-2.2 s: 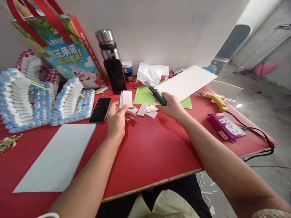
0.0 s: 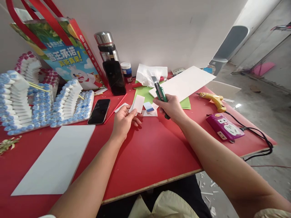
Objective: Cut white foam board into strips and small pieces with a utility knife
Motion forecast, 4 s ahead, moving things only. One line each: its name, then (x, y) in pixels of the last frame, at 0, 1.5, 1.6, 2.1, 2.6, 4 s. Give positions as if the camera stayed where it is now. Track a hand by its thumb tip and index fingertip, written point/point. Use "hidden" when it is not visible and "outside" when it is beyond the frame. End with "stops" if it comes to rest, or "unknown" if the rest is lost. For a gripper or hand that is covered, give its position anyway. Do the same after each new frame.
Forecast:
green utility knife: (161, 96) (154, 111) (157, 106) (161, 97) (162, 98) (156, 96)
small white foam strip: (138, 104) (153, 121) (152, 117) (155, 107) (161, 106) (148, 114)
wide white foam piece: (122, 107) (129, 111) (129, 112) (137, 108) (145, 99) (143, 114)
left hand: (138, 109)/(137, 109) (133, 117)/(123, 105) (133, 118)/(124, 103) (139, 118)/(134, 93) (139, 109)/(137, 100) (146, 112)/(147, 110)
right hand: (154, 101)/(157, 102) (148, 115)/(150, 115) (149, 110)/(152, 110) (154, 101)/(155, 102) (153, 99)/(158, 103) (148, 107)/(150, 105)

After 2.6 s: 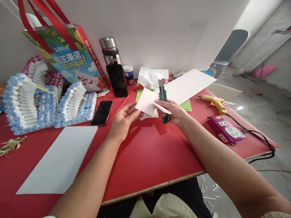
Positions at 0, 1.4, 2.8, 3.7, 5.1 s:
green utility knife: (163, 100) (157, 98) (167, 95) (157, 99) (150, 113)
small white foam strip: (162, 108) (150, 116) (154, 111) (149, 116) hidden
wide white foam piece: (147, 102) (145, 116) (145, 113) (155, 119) (148, 120)
left hand: (141, 111)/(139, 102) (148, 114)/(149, 112) (146, 114)/(143, 110) (148, 114)/(148, 108) (146, 114)/(147, 114)
right hand: (155, 101)/(160, 105) (150, 109)/(151, 107) (157, 102)/(157, 101) (150, 108)/(152, 107) (147, 127)/(142, 107)

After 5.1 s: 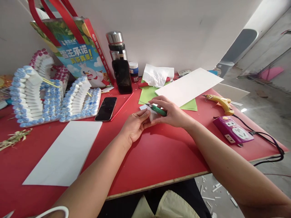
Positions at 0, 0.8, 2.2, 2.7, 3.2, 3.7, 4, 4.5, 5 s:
green utility knife: (156, 110) (160, 102) (181, 90) (161, 111) (143, 128) (144, 127) (143, 128) (144, 129) (146, 130)
small white foam strip: hidden (153, 118) (155, 113) (144, 133) (143, 135) (142, 136) stops
wide white foam piece: (154, 117) (162, 119) (165, 113) (154, 134) (141, 139) (148, 138) (147, 138) hidden hidden
left hand: (152, 111)/(153, 110) (153, 114)/(154, 114) (155, 111)/(157, 106) (146, 132)/(144, 133) (141, 134)/(140, 135) (138, 136)/(138, 133) (129, 139)/(128, 134) (140, 144)/(138, 127) (142, 149)/(138, 130)
right hand: (152, 123)/(148, 104) (155, 113)/(154, 104) (170, 93)/(169, 98) (151, 120)/(152, 115) (144, 144)/(140, 130) (144, 146)/(144, 132) (144, 146)/(144, 132) (143, 147)/(138, 128) (143, 149)/(139, 129)

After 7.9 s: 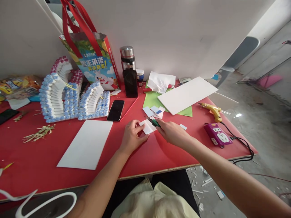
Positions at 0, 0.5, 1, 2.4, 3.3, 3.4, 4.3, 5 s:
green utility knife: (154, 122) (150, 123) (150, 124) (159, 135) (171, 136) (172, 129) (165, 116) (159, 123)
small white foam strip: (145, 127) (145, 128) (144, 128) (146, 128) (145, 128) (146, 128) (133, 118) (146, 125)
left hand: (148, 133)/(146, 126) (148, 134)/(146, 126) (147, 134)/(147, 126) (149, 133)/(147, 126) (147, 134)/(145, 121) (147, 134)/(143, 120) (130, 122)/(130, 113) (147, 134)/(142, 116)
right hand: (159, 127)/(156, 122) (156, 129)/(151, 121) (159, 130)/(153, 129) (168, 142)/(162, 133) (173, 141)/(175, 145) (169, 133)/(175, 137) (161, 120)/(164, 122) (155, 129)/(157, 125)

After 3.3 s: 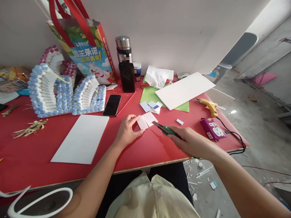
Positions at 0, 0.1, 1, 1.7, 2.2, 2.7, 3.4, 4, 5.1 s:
green utility knife: (167, 130) (168, 123) (162, 111) (156, 118) (159, 113) (160, 103) (158, 116) (155, 102) (151, 104)
small white foam strip: (142, 123) (142, 124) (129, 113) (143, 120) (126, 109) (130, 112) (133, 112) (137, 100) hidden
wide white foam piece: (150, 119) (148, 117) (148, 117) (148, 117) (148, 117) (148, 117) (149, 117) (145, 99) (142, 101)
small white foam rectangle: hidden hidden hidden (145, 121) (150, 119) (149, 105) stops
left hand: (143, 129)/(141, 116) (144, 129)/(140, 115) (126, 117)/(126, 108) (143, 129)/(139, 111) (118, 110)/(127, 108) (125, 114)/(128, 108) (129, 116)/(130, 108) (139, 106)/(133, 92) (142, 112)/(140, 100)
right hand: (169, 135)/(171, 139) (165, 127)/(172, 131) (157, 115)/(161, 117) (151, 124)/(153, 120) (153, 118)/(157, 117) (155, 105)/(159, 106) (150, 122)/(157, 118) (149, 102)/(152, 105) (146, 104)/(148, 107)

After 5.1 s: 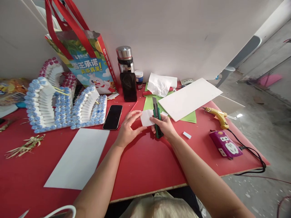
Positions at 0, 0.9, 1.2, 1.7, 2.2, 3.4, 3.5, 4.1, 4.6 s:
green utility knife: (156, 117) (161, 114) (181, 107) (177, 108) (165, 111) (164, 113) (165, 112) (163, 112) (162, 113)
small white foam strip: hidden (130, 108) (126, 109) (130, 110) (136, 112) (136, 112) (133, 111) (146, 119) (147, 121)
wide white foam piece: (147, 118) (150, 114) (171, 103) (166, 105) (154, 112) (152, 118) (154, 118) (156, 120) (153, 120)
left hand: (147, 127)/(144, 114) (133, 116)/(121, 105) (130, 115)/(118, 105) (134, 117)/(122, 105) (139, 120)/(130, 106) (138, 119)/(130, 108) (135, 118)/(128, 107) (147, 128)/(142, 111) (150, 131)/(148, 115)
right hand: (151, 118)/(153, 119) (155, 115)/(157, 116) (175, 106)/(177, 109) (170, 107)/(173, 108) (158, 115)/(159, 112) (155, 116)/(159, 118) (157, 115)/(160, 117) (157, 115)/(156, 116) (154, 116)/(155, 117)

